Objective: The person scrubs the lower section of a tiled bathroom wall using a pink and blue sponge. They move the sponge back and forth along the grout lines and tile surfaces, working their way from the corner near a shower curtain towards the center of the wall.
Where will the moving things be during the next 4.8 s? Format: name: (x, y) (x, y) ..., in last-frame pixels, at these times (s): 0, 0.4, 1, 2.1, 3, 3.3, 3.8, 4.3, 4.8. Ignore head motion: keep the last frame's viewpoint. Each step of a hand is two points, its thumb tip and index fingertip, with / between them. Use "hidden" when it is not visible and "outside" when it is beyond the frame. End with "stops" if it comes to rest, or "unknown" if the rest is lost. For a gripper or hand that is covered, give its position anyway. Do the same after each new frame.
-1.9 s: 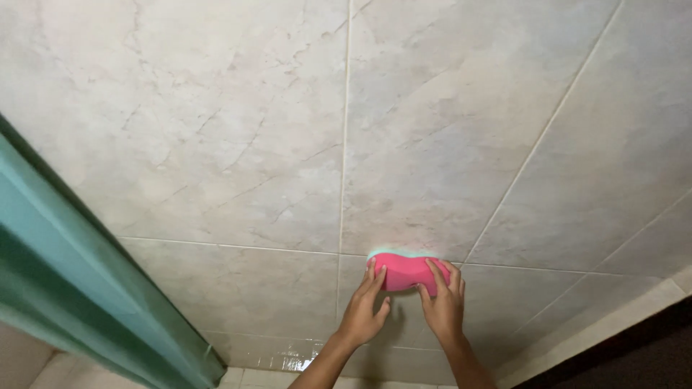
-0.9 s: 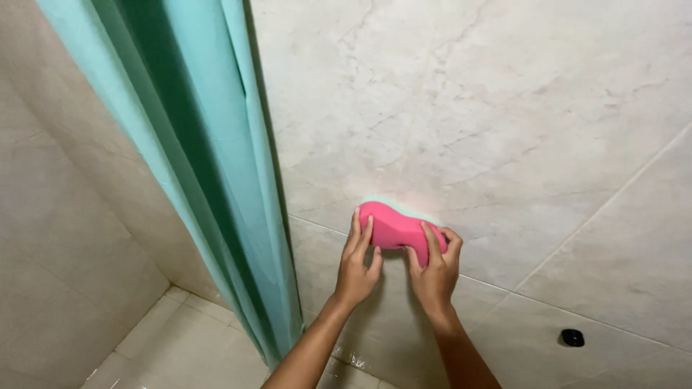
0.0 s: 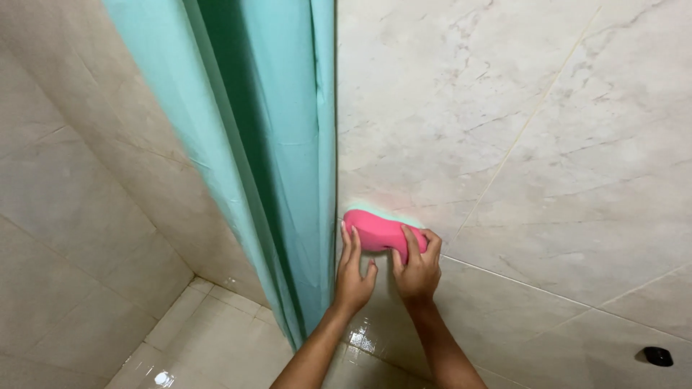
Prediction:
pink and blue sponge: (386, 233) (377, 263) (472, 252) (562, 193) (643, 76) (605, 139) (641, 163) outside outside
left hand: (372, 262)/(353, 224) (371, 284)/(354, 255) (436, 281)/(436, 240) (512, 229)/(523, 179) (575, 133)/(611, 49) (549, 175)/(576, 121) (584, 198)/(625, 141) outside outside
right hand: (394, 250)/(406, 226) (388, 279)/(393, 257) (480, 270)/(498, 246) (571, 212)/(611, 176) (628, 119)/outside (602, 177)/(653, 124) (629, 202)/(687, 153) outside outside

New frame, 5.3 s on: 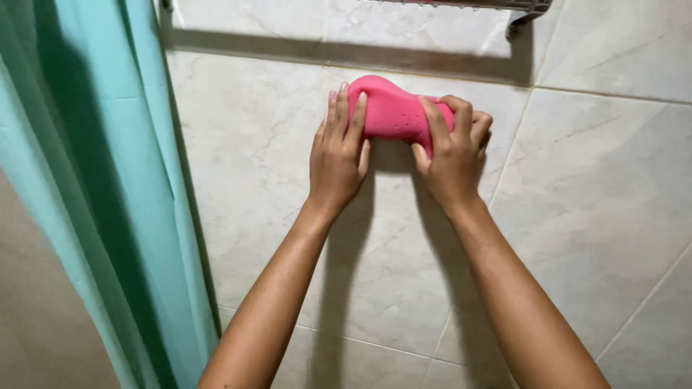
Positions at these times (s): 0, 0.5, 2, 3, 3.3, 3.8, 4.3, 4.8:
pink and blue sponge: (399, 113) (301, 126) (297, 307) (340, 352) (364, 309) outside (420, 302) outside
left hand: (365, 141)/(362, 92) (271, 153)/(259, 110) (278, 324)/(268, 295) (319, 384)/(309, 338) (344, 338)/(330, 294) outside/(350, 380) (393, 335)/(384, 286) outside/(372, 373)
right hand: (416, 148)/(423, 100) (320, 155)/(311, 112) (308, 332)/(309, 301) (356, 377)/(358, 350) (381, 331)/(383, 303) outside (435, 325)/(440, 297) outside/(414, 388)

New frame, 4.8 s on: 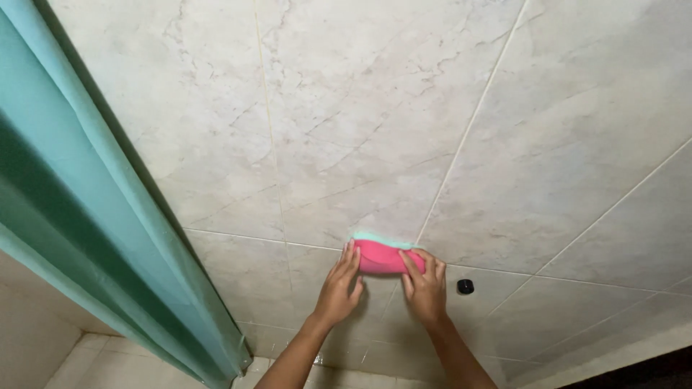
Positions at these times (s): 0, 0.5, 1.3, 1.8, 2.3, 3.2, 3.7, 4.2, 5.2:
pink and blue sponge: (387, 256) (415, 232) (435, 247) (429, 278) (417, 262) (392, 270) (398, 263) (392, 284) (323, 274)
left hand: (360, 279)/(358, 245) (387, 261)/(378, 219) (405, 270)/(407, 236) (404, 304)/(401, 265) (395, 288)/(389, 251) (378, 291)/(364, 256) (383, 295)/(370, 258) (377, 306)/(363, 270) (307, 299)/(293, 264)
right hand: (403, 275)/(401, 252) (434, 248)/(436, 224) (450, 267)/(450, 243) (431, 300)/(444, 271) (420, 282)/(436, 257) (399, 286)/(408, 264) (407, 282)/(417, 259) (396, 299)/(404, 275) (333, 289)/(342, 266)

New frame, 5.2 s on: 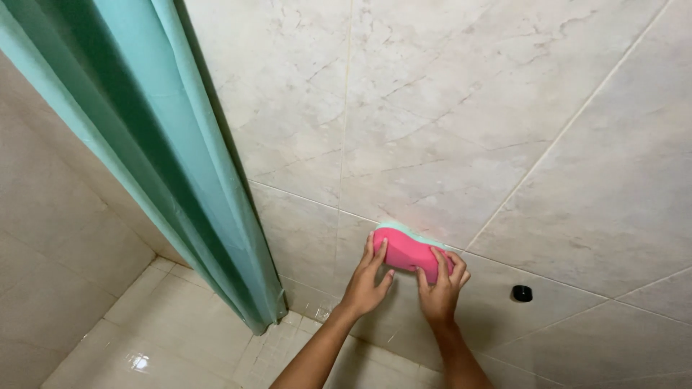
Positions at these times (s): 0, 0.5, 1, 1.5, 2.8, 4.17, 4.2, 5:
pink and blue sponge: (412, 253) (356, 229) (323, 218) (327, 219) (392, 206) (416, 254) (416, 255) (412, 285)
left hand: (393, 273)/(385, 237) (341, 248)/(328, 214) (309, 234)/(295, 203) (303, 237)/(300, 207) (361, 232)/(358, 192) (392, 275)/(390, 240) (391, 275)/(389, 240) (384, 298)/(375, 266)
right hand: (418, 269)/(433, 249) (365, 245)/(377, 223) (330, 232)/(341, 212) (340, 233)/(350, 214) (412, 223)/(421, 201) (425, 271)/(440, 252) (424, 273)/(440, 254) (428, 305)/(449, 285)

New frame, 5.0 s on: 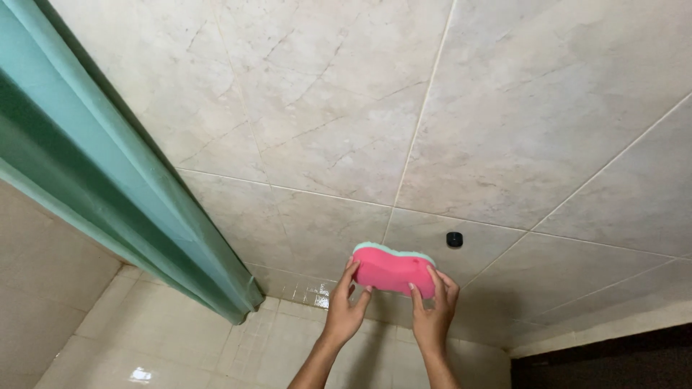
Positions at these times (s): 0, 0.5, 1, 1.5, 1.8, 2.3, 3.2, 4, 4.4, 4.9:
pink and blue sponge: (394, 270) (395, 270) (399, 270) (399, 273) (399, 264) (407, 234) (404, 219) (403, 238) (388, 226) (340, 230)
left hand: (369, 287)/(356, 258) (374, 290)/(367, 255) (377, 290)/(356, 252) (377, 293)/(371, 258) (378, 283)/(369, 247) (389, 255)/(385, 222) (388, 242)/(381, 212) (387, 262)/(380, 231) (371, 252)/(357, 218) (327, 250)/(306, 220)
right hand: (411, 286)/(428, 265) (415, 288)/(431, 267) (418, 289)/(438, 269) (412, 293)/(437, 273) (408, 283)/(435, 263) (417, 249)/(431, 233) (416, 235)/(424, 216) (413, 253)/(420, 233) (400, 238)/(407, 218) (352, 242)/(357, 222)

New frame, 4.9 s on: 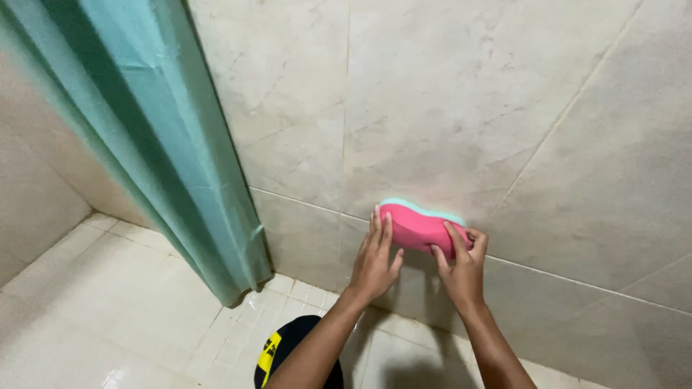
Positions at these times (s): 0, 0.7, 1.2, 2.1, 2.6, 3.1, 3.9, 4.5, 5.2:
pink and blue sponge: (423, 229) (326, 153) (284, 149) (323, 193) (375, 245) (421, 249) (452, 251) (463, 259) (507, 283)
left hand: (400, 252)/(385, 210) (298, 160)/(282, 126) (275, 181)/(258, 151) (305, 219)/(292, 184) (349, 273)/(350, 241) (393, 277)/(397, 244) (426, 278)/(432, 243) (440, 284)/(445, 249) (488, 311)/(486, 273)
right hand: (432, 248)/(446, 222) (334, 180)/(349, 143) (301, 172)/(300, 139) (343, 214)/(344, 187) (394, 266)/(398, 243) (439, 271)/(448, 246) (469, 276)/(480, 250) (482, 282)/(490, 256) (528, 306)/(531, 278)

